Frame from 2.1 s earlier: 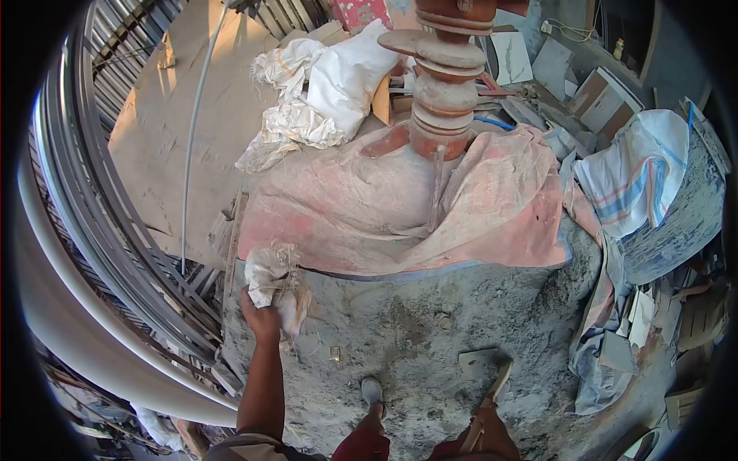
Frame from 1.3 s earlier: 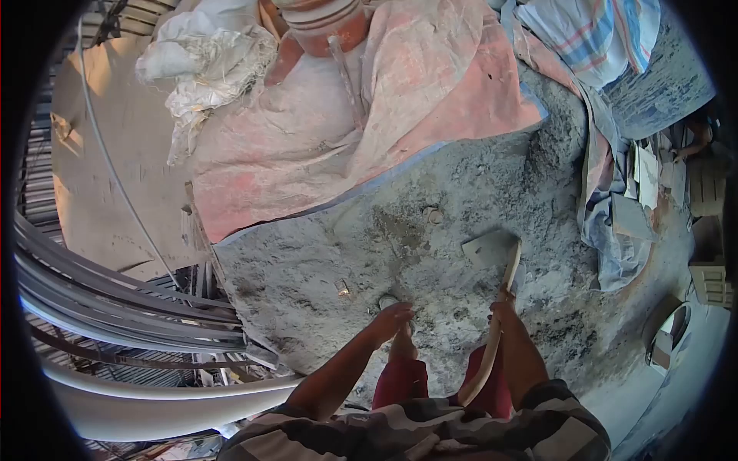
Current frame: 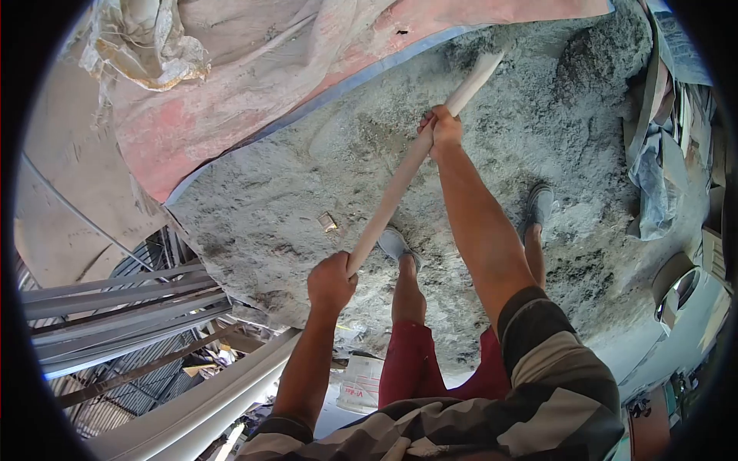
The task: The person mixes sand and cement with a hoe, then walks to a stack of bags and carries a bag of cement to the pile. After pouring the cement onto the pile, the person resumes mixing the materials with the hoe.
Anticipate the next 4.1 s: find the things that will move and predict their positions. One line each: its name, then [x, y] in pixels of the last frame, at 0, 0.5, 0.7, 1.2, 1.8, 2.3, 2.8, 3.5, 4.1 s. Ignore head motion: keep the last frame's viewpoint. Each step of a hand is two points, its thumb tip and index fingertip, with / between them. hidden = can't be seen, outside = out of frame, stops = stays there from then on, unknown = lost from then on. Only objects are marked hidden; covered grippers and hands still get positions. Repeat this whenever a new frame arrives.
hoe with wooden handle: [424, 144] [501, 181] [439, 131] [432, 199] [363, 169] [429, 235] [290, 250] [338, 227] [368, 194]
left hand: [352, 276]/[345, 265] [384, 269]/[383, 262] [345, 255]/[341, 247] [386, 331]/[382, 330] [378, 301]/[372, 295] [417, 348]/[411, 346] [420, 303]/[418, 304] [486, 288]/[483, 284] [491, 296]/[490, 295]
right hand: [431, 108]/[433, 112] [515, 158]/[518, 159] [441, 111]/[447, 110] [413, 198]/[424, 192] [350, 151]/[364, 143] [399, 261]/[404, 248] [283, 271]/[281, 256] [331, 267]/[324, 250] [370, 226]/[370, 208]

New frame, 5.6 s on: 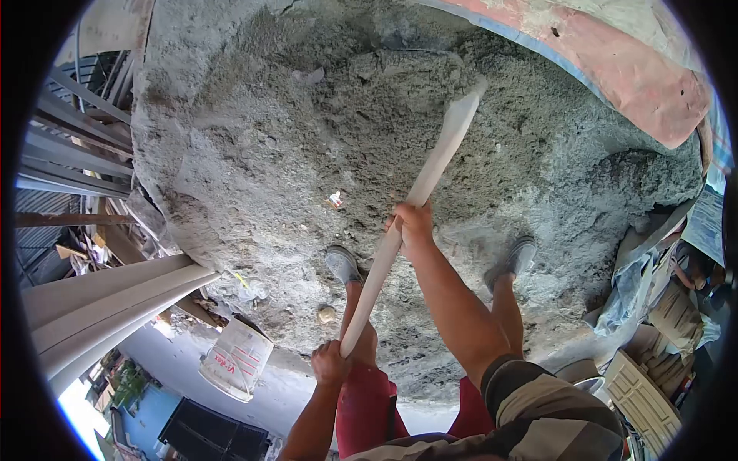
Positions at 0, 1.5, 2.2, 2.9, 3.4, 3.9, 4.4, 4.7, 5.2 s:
hoe with wooden handle: [421, 194] [496, 161] [434, 224] [488, 252] [463, 193] [467, 194] [443, 211] [489, 228] [489, 254]
left hand: [347, 353]/[341, 351] [355, 250]/[354, 241] [350, 372]/[344, 364] [372, 378]/[369, 372] [405, 328]/[398, 320] [417, 347]/[411, 347] [443, 387]/[438, 379] [440, 381]/[438, 378] [435, 399]/[432, 393]
right hand: [397, 206]/[404, 198] [511, 132]/[513, 137] [408, 235]/[415, 230] [472, 253]/[474, 251] [462, 157]/[465, 159] [442, 209]/[448, 200] [424, 234]/[438, 221] [465, 249]/[474, 237] [473, 272]/[483, 261]

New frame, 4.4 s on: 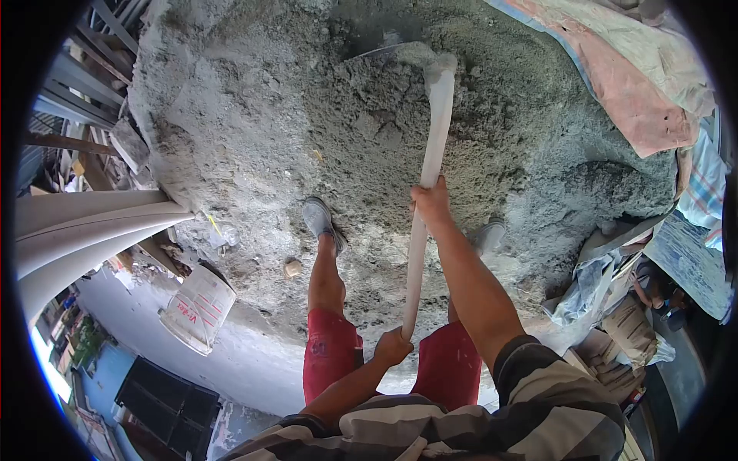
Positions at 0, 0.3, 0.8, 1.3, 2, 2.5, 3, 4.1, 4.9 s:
hoe with wooden handle: [431, 173] [472, 195] [467, 220] [461, 219] [406, 144] [300, 226] [382, 175] [451, 403] [535, 418]
left hand: [411, 345]/[405, 337] [408, 339]/[405, 336] [400, 358]/[398, 352] [356, 311]/[355, 300] [322, 268]/[315, 260] [282, 385]/[277, 385] [343, 335]/[333, 331] outside [524, 431]/[534, 421]
right hand: [412, 189]/[425, 180] [450, 207]/[459, 198] [452, 232]/[462, 224] [466, 195]/[467, 198] [418, 105]/[420, 109] [284, 250]/[299, 238] [375, 140]/[393, 136] [454, 375]/[452, 372] [450, 431]/[450, 424]

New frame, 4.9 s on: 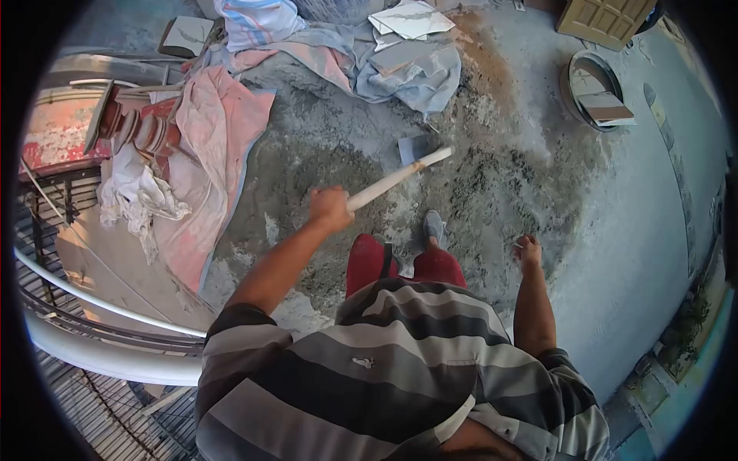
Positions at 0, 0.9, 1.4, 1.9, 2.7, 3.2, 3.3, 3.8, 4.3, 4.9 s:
hoe with wooden handle: [394, 179] [312, 135] [330, 158] stops
left hand: [350, 216]/[345, 206] [280, 146]/[279, 135] [353, 228]/[340, 222] [443, 238]/[438, 232] [433, 80]/[430, 80] [451, 93]/[448, 96] [458, 79]/[456, 83] [504, 30]/[501, 34] outside outside
right hand: [523, 237]/[522, 233] [510, 308]/[513, 305] [577, 296]/[577, 295] [576, 247]/[573, 245] [582, 231]/[578, 232] [610, 177]/[606, 181] [617, 154]/[613, 158] [626, 25]/[624, 27] [611, 24]/[610, 30] outside

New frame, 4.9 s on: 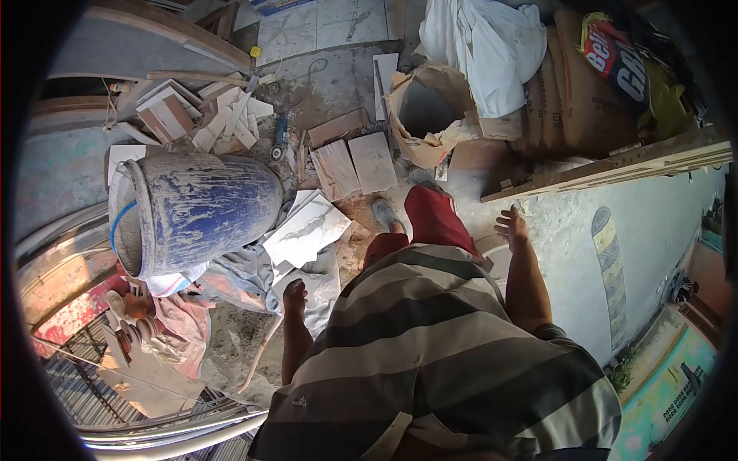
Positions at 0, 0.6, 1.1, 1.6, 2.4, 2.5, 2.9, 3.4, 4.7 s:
open brown paper cement bag: [431, 118] [431, 118] [431, 118] [431, 118] [440, 121] [443, 121] [446, 125] [425, 173] [374, 408]
left hand: [302, 283]/[301, 280] [388, 315]/[386, 315] [431, 311]/[432, 310] [384, 304]/[395, 302] [437, 139]/[454, 141] [453, 143]/[463, 142] [451, 170]/[451, 168] [428, 225]/[423, 223] [385, 434]/[383, 432]
right hand: [512, 205]/[501, 211] [469, 95]/[476, 102] [458, 98]/[465, 103] [452, 55]/[464, 68] [415, 90]/[422, 87] [425, 90]/[431, 86] [454, 91]/[454, 86] [432, 140]/[431, 136] [341, 407]/[343, 403]

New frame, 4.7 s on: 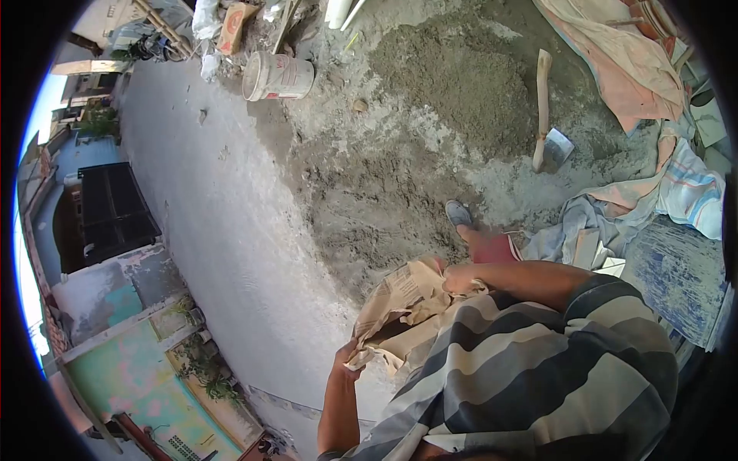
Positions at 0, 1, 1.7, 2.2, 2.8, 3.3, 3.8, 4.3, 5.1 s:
open brown paper cement bag: [404, 313] [429, 136] [460, 109] [484, 98] [475, 111] [474, 120] [476, 82] [470, 76] [477, 64]
left hand: [354, 338]/[364, 339] [386, 101]/[387, 111] [443, 63]/[444, 69] [420, 79]/[418, 82] [428, 79]/[432, 88] unknown
right hand: [451, 291]/[453, 292] [464, 172]/[464, 173] [491, 120]/[489, 125] [504, 141]/[490, 140] unknown

